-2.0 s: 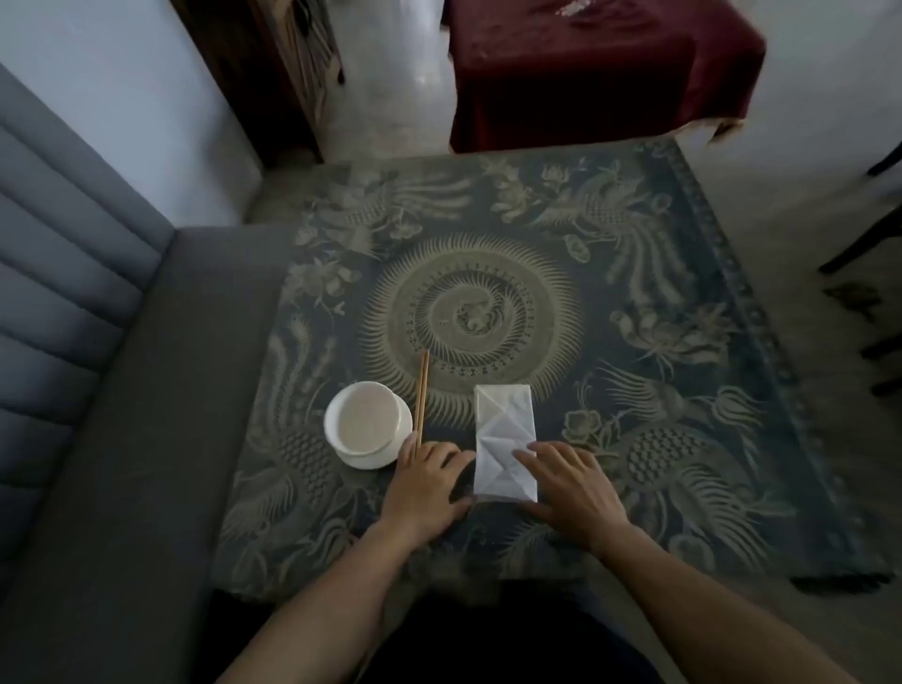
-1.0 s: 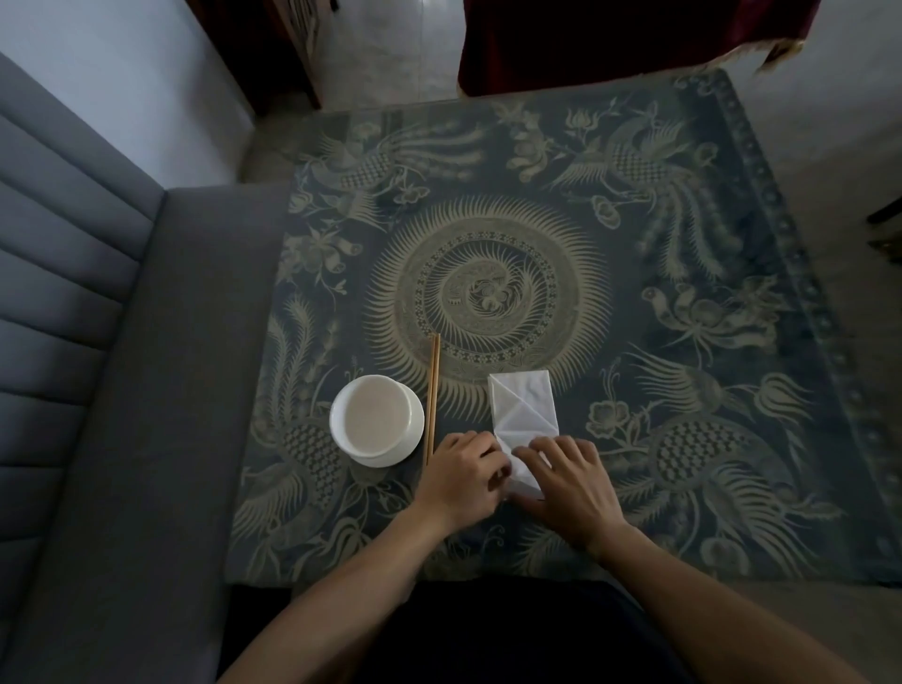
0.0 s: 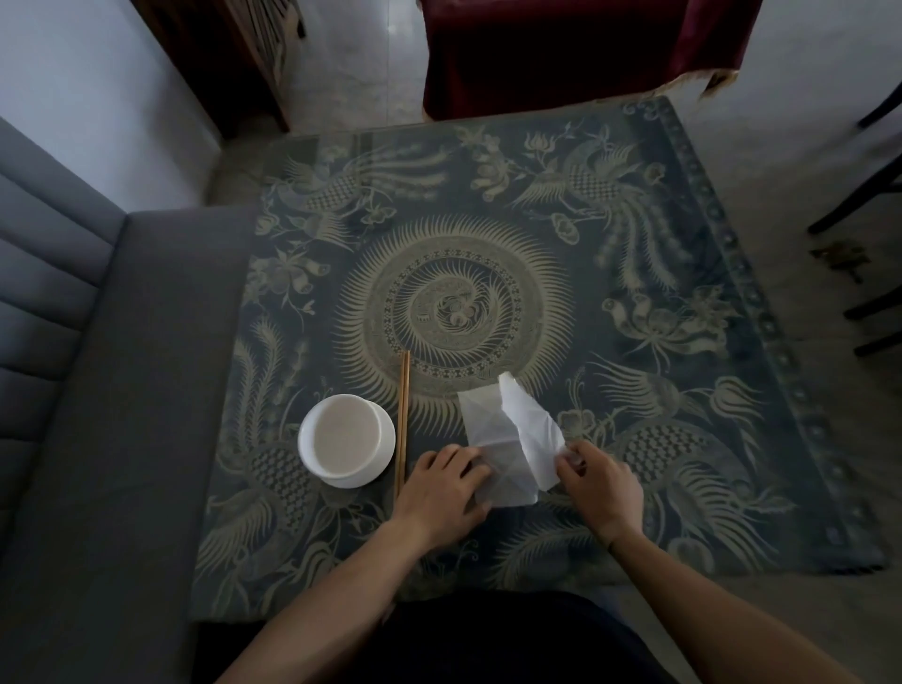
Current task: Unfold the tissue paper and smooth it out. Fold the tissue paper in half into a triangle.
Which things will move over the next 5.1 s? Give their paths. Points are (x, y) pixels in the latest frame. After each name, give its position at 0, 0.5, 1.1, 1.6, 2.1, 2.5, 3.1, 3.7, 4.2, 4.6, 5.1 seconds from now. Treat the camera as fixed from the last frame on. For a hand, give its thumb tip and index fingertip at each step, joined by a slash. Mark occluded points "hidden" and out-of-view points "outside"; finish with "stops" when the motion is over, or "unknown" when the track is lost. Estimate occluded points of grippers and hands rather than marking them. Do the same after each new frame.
left hand: (488, 498)/(485, 466) (479, 487)/(473, 471) (510, 442)/(504, 414) (500, 447)/(483, 406) (503, 434)/(483, 390) (502, 424)/(487, 386) (513, 471)/(497, 426) (483, 481)/(460, 438) (508, 430)/(502, 396) (564, 390)/(573, 368) (560, 388)/(562, 385)
right hand: (563, 456)/(568, 465) (581, 481)/(598, 497) (526, 442)/(528, 404) (528, 444)/(544, 398) (541, 436)/(557, 388) (530, 425)/(541, 386) (530, 476)/(540, 431) (565, 480)/(584, 438) (551, 481)/(551, 439) (515, 522)/(501, 474) (512, 518)/(500, 471)

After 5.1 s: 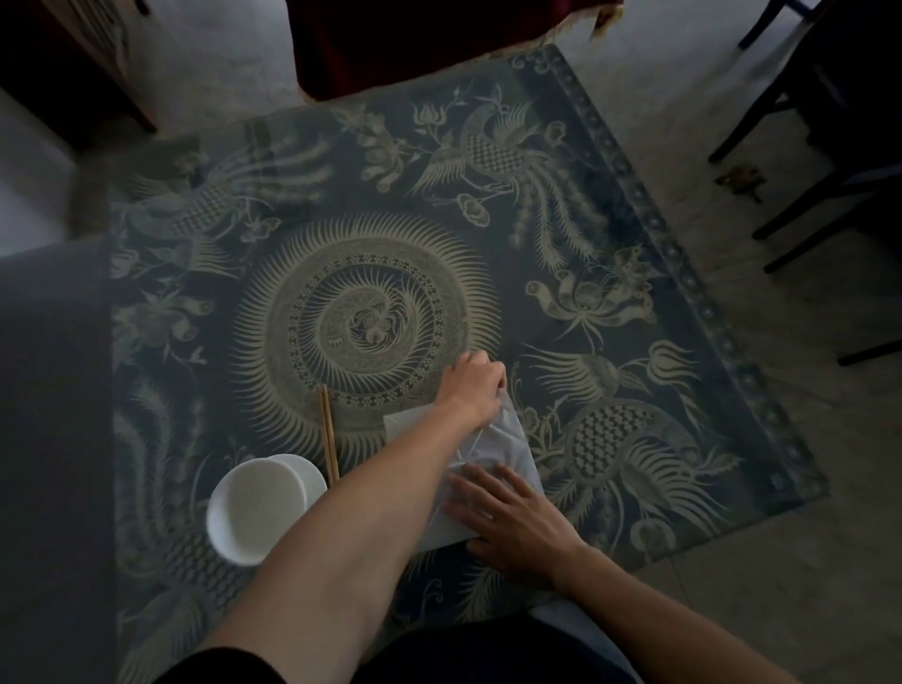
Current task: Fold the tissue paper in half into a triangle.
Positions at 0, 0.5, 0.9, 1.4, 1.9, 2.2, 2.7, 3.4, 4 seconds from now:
white tissue paper: (468, 460) (464, 456) (462, 458) (461, 472) (463, 489) (458, 486) (455, 491) (418, 467) (451, 498)
left hand: (496, 391)/(498, 388) (491, 395)/(502, 392) (453, 432)/(465, 428) (447, 506)/(454, 500) (445, 537)/(449, 528) (441, 541)/(448, 532) (445, 551)/(446, 542) (487, 503)/(473, 449) (412, 486)/(383, 441)
right hand: (471, 545)/(450, 496) (470, 526)/(457, 493) (464, 533)/(456, 482) (485, 565)/(473, 509) (522, 565)/(499, 527) (518, 556)/(507, 497) (532, 543)/(526, 491) (483, 527)/(482, 469) (503, 530)/(504, 473)

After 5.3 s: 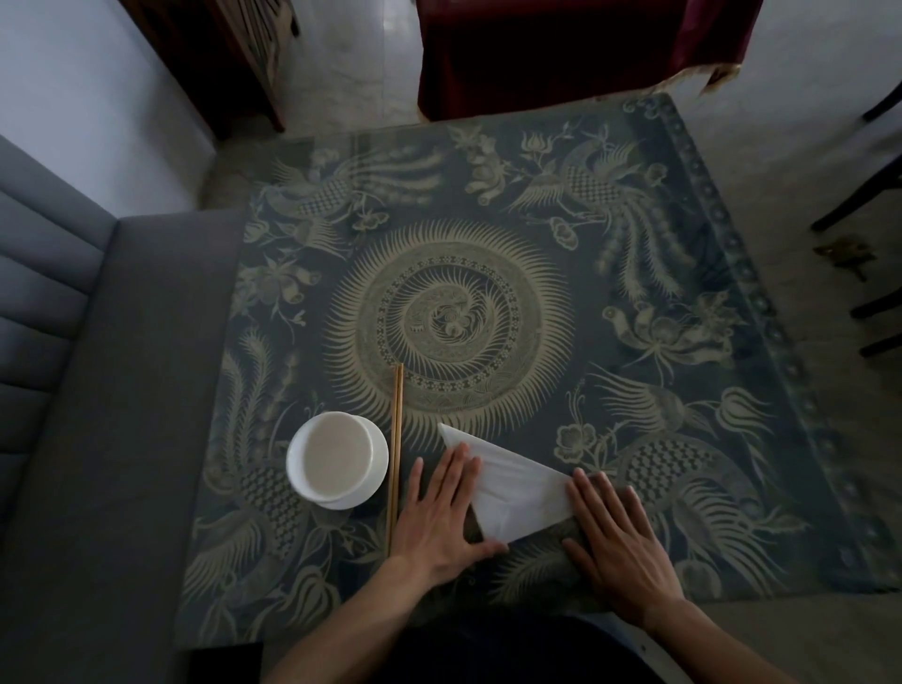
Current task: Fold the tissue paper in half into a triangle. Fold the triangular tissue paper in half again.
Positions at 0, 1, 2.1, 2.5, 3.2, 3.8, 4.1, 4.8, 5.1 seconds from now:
white tissue paper: (513, 492) (503, 491) (498, 450) (497, 451) (494, 447) (498, 458) (498, 458) stops
left hand: (505, 543)/(469, 460) (464, 440)/(459, 432) (507, 388)/(512, 382) (514, 402)/(517, 396) (523, 487)/(533, 478) (524, 515)/(528, 507) (530, 519)/(528, 509) (504, 489)/(492, 444) (506, 488)/(485, 439)
right hand: (569, 535)/(578, 485) (532, 539)/(522, 489) (527, 523)/(521, 483) (510, 510)/(506, 469) (541, 537)/(531, 500) (564, 562)/(544, 520) (565, 562)/(545, 522) (514, 492)/(517, 442) (508, 492)/(510, 439)

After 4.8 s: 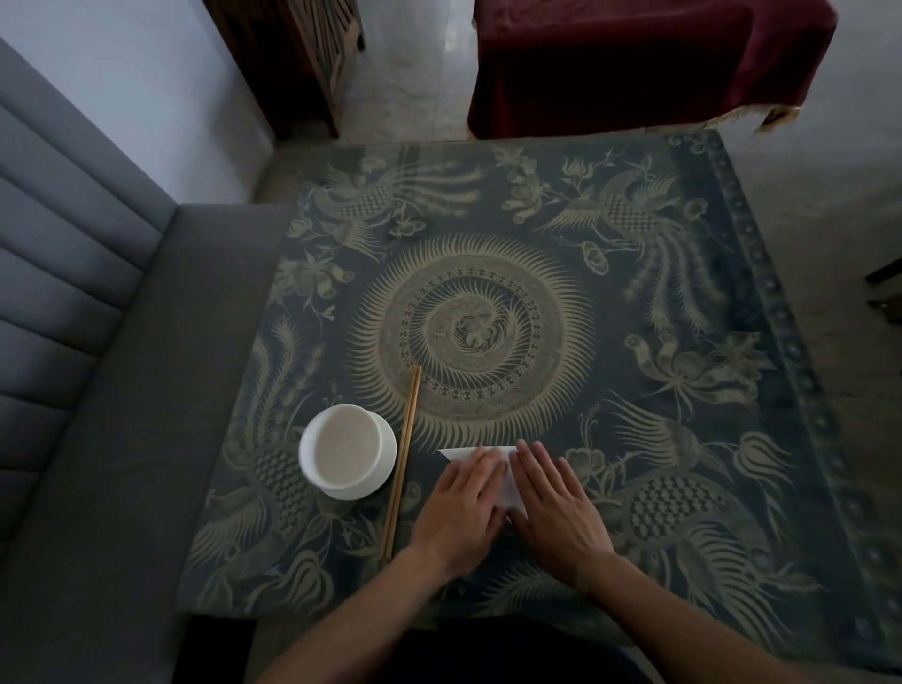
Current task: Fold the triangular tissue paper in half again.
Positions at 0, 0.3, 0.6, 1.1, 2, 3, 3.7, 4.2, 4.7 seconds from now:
left hand: (505, 501)/(498, 456) (506, 502)/(492, 451) (490, 498)/(470, 450) (493, 505)/(486, 453) (505, 603)/(529, 541) (519, 506)/(501, 454) (482, 484)/(464, 441) (500, 487)/(496, 438) (512, 512)/(488, 426)
right hand: (515, 507)/(523, 457) (509, 506)/(517, 454) (512, 501)/(524, 454) (522, 495)/(518, 449) (535, 509)/(515, 455) (512, 522)/(516, 468) (525, 546)/(534, 491) (507, 508)/(525, 454) (504, 540)/(532, 460)

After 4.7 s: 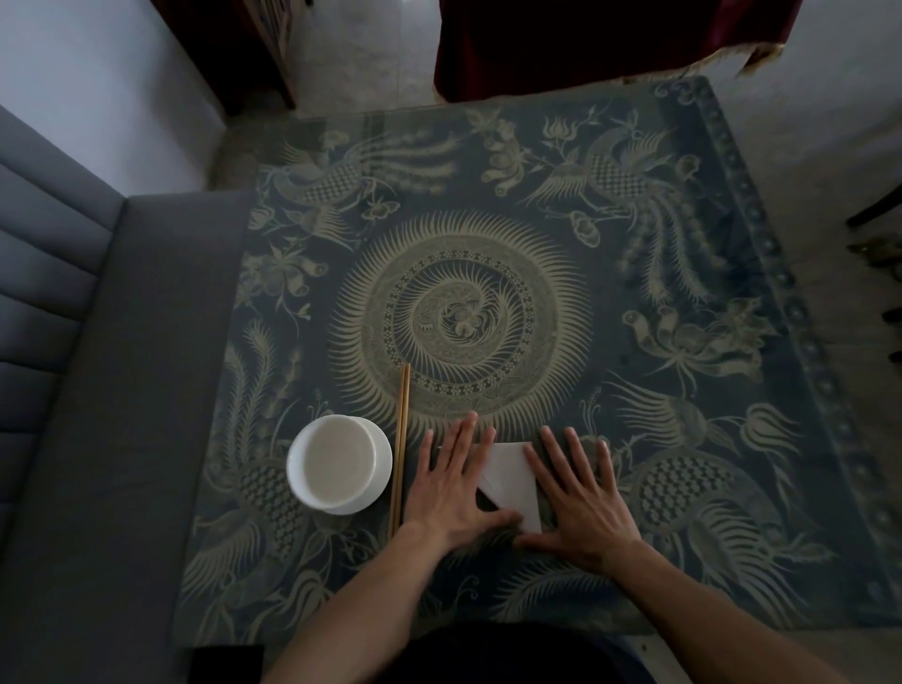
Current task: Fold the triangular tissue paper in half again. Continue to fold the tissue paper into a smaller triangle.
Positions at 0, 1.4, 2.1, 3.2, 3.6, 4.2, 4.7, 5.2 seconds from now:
white tissue paper: (510, 477) (506, 474) (513, 486) (518, 484) (515, 489) (512, 487) (512, 495) (507, 483)
left hand: (519, 511)/(487, 422) (485, 458)/(482, 450) (498, 488)/(504, 479) (512, 547)/(512, 518) (497, 532)/(499, 492) (485, 529)/(492, 487) (492, 522)/(499, 475) (497, 590)/(508, 519)
right hand: (514, 540)/(535, 452) (537, 530)/(525, 485) (532, 538)/(526, 480) (559, 562)/(537, 522) (538, 535)/(529, 486) (517, 528)/(518, 468) (530, 517)/(522, 464) (532, 520)/(521, 465)

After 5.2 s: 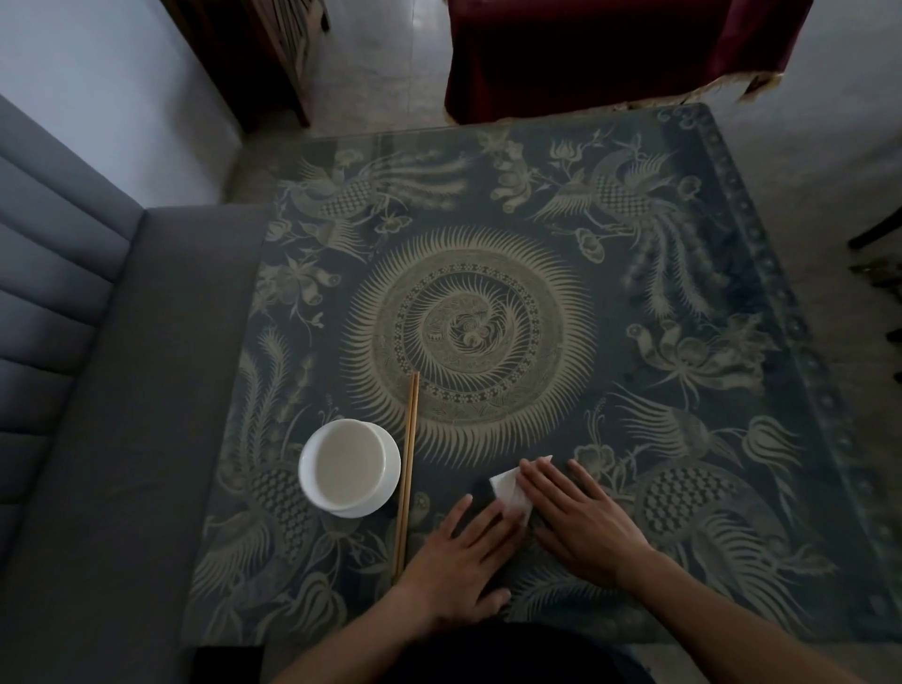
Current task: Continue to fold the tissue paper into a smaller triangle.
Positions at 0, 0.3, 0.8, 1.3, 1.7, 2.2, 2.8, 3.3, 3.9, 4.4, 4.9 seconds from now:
white tissue paper: (513, 491) (514, 497) (522, 501) (518, 494) (531, 497) (521, 497) (526, 508) (516, 491) (524, 492) (524, 494) (516, 500)
left hand: (502, 596)/(513, 526) (500, 603)/(515, 545) (517, 536)/(513, 479) (495, 539)/(489, 482) (530, 523)/(526, 467) (513, 525)/(505, 469) (523, 530)/(525, 473) (505, 600)/(517, 540) (517, 487)/(512, 461) (513, 486)/(506, 476) (499, 490)/(503, 471)
right hand: (537, 527)/(527, 473) (536, 528)/(526, 473) (513, 522)/(533, 467) (512, 536)/(546, 460) (522, 523)/(543, 463) (512, 530)/(538, 459) (527, 534)/(534, 468) (531, 530)/(535, 468) (532, 503)/(557, 468) (523, 518)/(544, 468) (524, 501)/(535, 489)

